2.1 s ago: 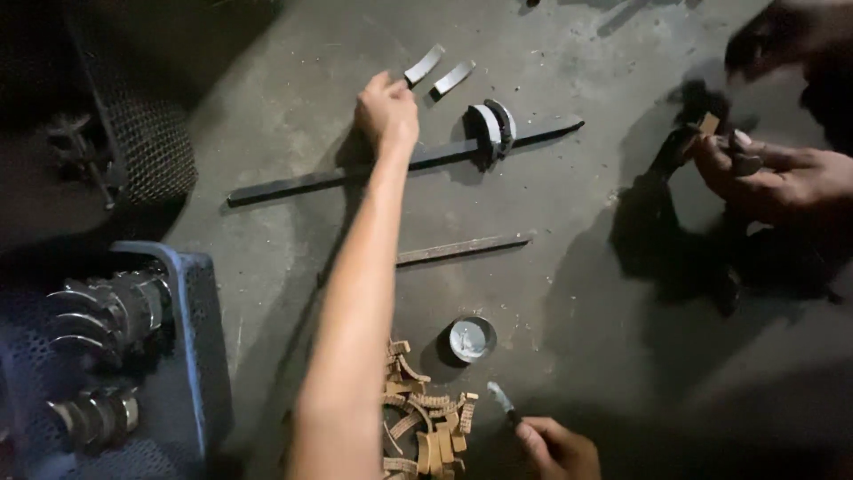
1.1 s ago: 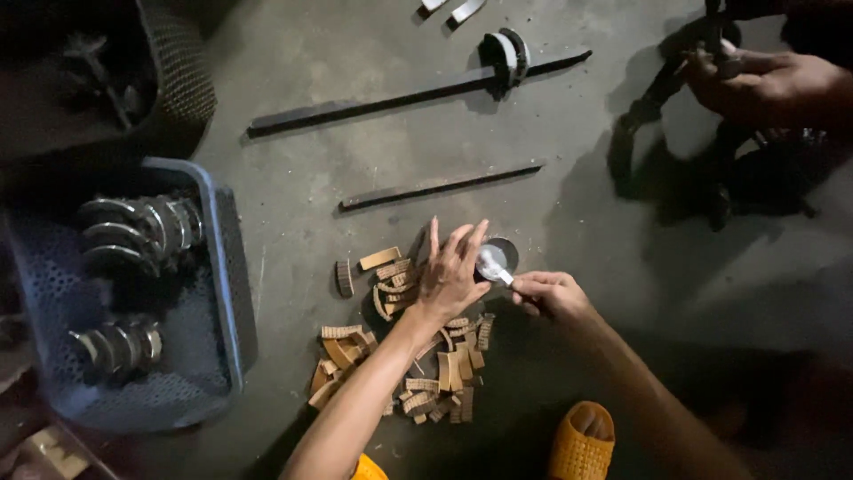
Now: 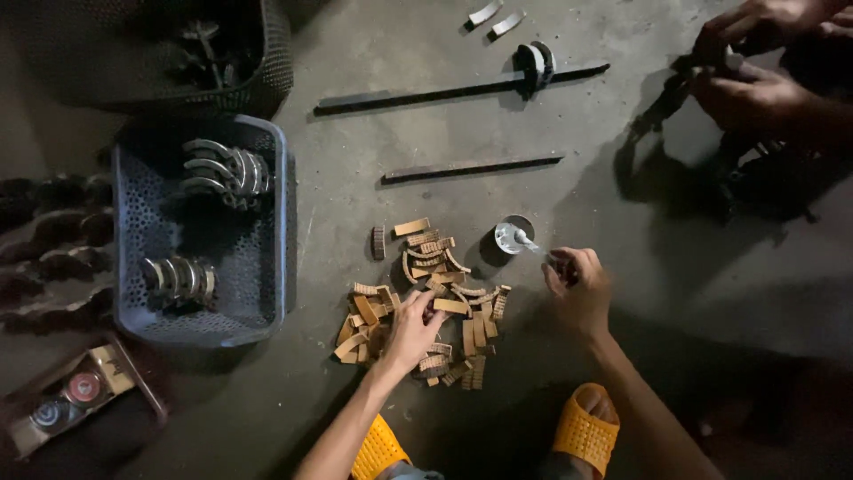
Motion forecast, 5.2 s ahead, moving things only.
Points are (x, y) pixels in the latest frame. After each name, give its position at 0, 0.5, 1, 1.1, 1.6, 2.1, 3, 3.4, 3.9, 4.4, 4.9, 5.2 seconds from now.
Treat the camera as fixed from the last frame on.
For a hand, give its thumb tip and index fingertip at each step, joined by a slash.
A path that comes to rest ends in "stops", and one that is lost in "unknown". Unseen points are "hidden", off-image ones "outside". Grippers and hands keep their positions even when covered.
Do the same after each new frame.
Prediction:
small metal glue spatula: (537, 251) (533, 260) (500, 274) (508, 265) (526, 248) (472, 256) (508, 258) (499, 264) (567, 278) (550, 296) (522, 277) (497, 291)
curved brake lining: (450, 307) (455, 269) (468, 274) (465, 271) (479, 277) (478, 312) (465, 266) (476, 270) (539, 138) (634, 99) (624, 102) (624, 102)
left hand: (441, 314)/(439, 299) (452, 293)/(439, 276) (472, 306)/(452, 298) (470, 302)/(449, 291) (476, 306)/(460, 291) (471, 295)/(477, 265) (466, 295)/(448, 283) (472, 299)/(456, 291) (518, 165)/(512, 151) (609, 115)/(599, 100) (360, 290)/(360, 281) (359, 318)/(344, 309)
right hand: (542, 266)/(555, 252) (545, 281)/(531, 285) (519, 297)/(512, 294) (524, 293)/(521, 286) (540, 273)/(538, 268) (491, 291)/(484, 271) (522, 285)/(517, 280) (514, 283)/(510, 278) (570, 300)/(576, 281) (560, 317)/(562, 302) (533, 297)/(537, 286) (508, 311)/(512, 297)

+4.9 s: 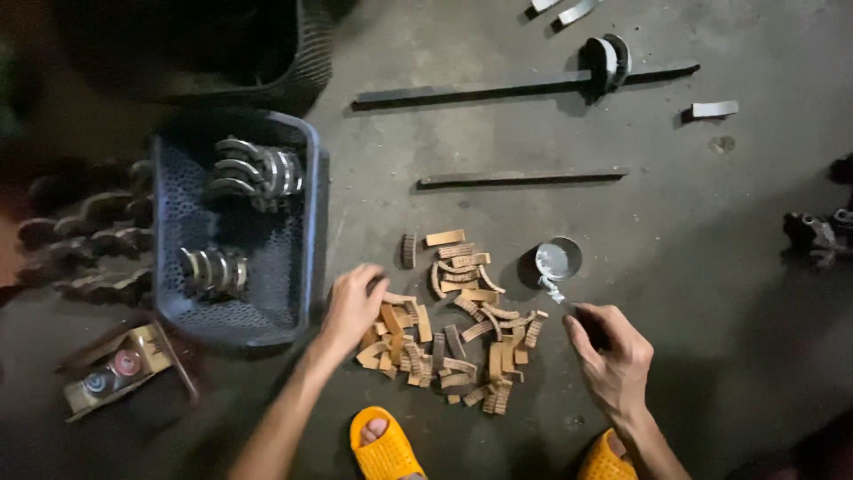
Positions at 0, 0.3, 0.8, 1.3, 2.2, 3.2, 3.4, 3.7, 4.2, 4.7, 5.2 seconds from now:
small metal glue spatula: (560, 300) (528, 313) (549, 308) (520, 317) (578, 303) (509, 316) (541, 299) (526, 316) (591, 312) (560, 351) (555, 284)
curved brake lining: hidden (391, 288) (445, 280) (485, 306) (484, 327) (492, 294) (480, 288) (493, 302) (538, 214) (706, 130) (710, 125)
left hand: (387, 285)/(388, 274) (385, 309)/(371, 298) (431, 314)/(417, 297) (485, 363)/(458, 351) (469, 331)/(481, 298) (487, 342)/(468, 324) (474, 335)/(453, 321) (485, 345)/(467, 337) (527, 239)/(524, 218) (681, 138)/(679, 119) (142, 214)/(157, 228)
right hand: (569, 324)/(576, 312) (538, 337)/(545, 323) (558, 344)/(556, 323) (537, 345)/(527, 344) (578, 341)/(575, 317) (526, 335)/(517, 346) (551, 333)/(543, 330) (541, 340)/(537, 337) (601, 338)/(607, 324) (567, 365)/(570, 356) (563, 307)/(572, 298)

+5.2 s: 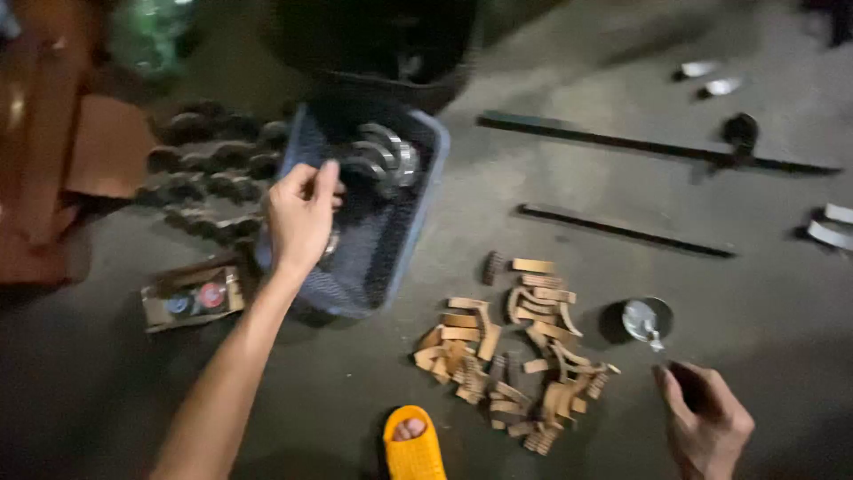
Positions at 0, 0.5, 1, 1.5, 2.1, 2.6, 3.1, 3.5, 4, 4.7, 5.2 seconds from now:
small metal glue spatula: (658, 351) (644, 363) (657, 359) (710, 460) (692, 462) (690, 456) (693, 437) (732, 422) (725, 373) (711, 459) (722, 422)
curved metal brake shoe: hidden (352, 148) (393, 245) (686, 415) (678, 415) (691, 437) (688, 474) (685, 467) (688, 341) (828, 173) (784, 162)
left hand: (342, 174)/(342, 188) (346, 163)/(364, 173) (393, 277)/(402, 264) (654, 473)/(656, 444) (648, 472)/(656, 441) outside/(643, 455) outside/(631, 465) outside/(637, 471) (650, 368)/(658, 361) (833, 200)/(810, 207) (723, 296)/(715, 298)
right hand: (663, 375)/(674, 369) (649, 391)/(662, 392) (667, 389)/(687, 377) outside outside outside outside (754, 472)/(732, 471) (725, 414)/(730, 394) outside/(709, 476) (719, 460)/(718, 445)

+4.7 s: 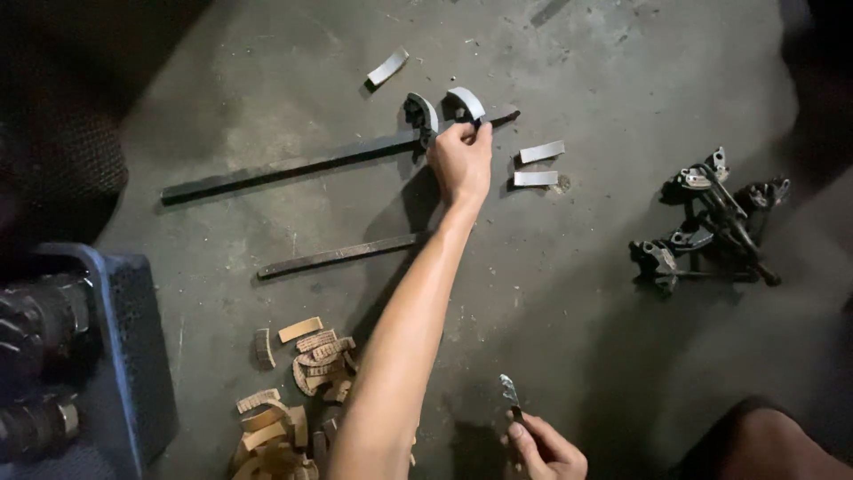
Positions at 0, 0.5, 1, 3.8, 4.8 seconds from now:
small metal glue spatula: (512, 399) (488, 379) (428, 375) (434, 141) outside
curved metal brake shoe: (464, 105) (415, 114) stops
curved metal brake shoe: hidden hidden hidden (269, 477) outside
left hand: (483, 127)/(476, 138) (418, 282)/(416, 284) outside outside outside
right hand: (513, 433)/(515, 416) (495, 418)/(494, 402) (446, 414)/(446, 400) (438, 169)/(450, 175) outside

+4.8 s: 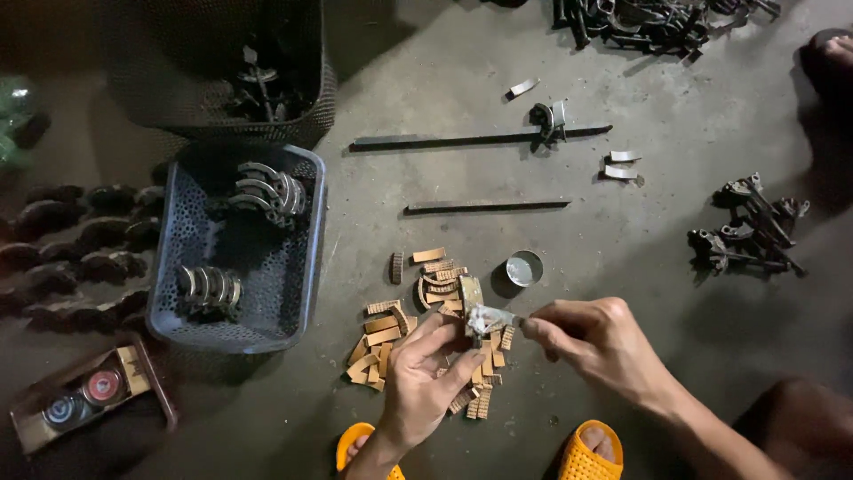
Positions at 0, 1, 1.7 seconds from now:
small metal glue spatula: (504, 319) (518, 327) (539, 303)
curved metal brake shoe: (472, 307) (491, 329) (498, 339)
left hand: (481, 358)/(486, 339) (488, 375)/(487, 355) (491, 385)/(496, 372)
right hand: (527, 332)/(521, 333) (540, 343)/(538, 347) (564, 316)/(554, 331)

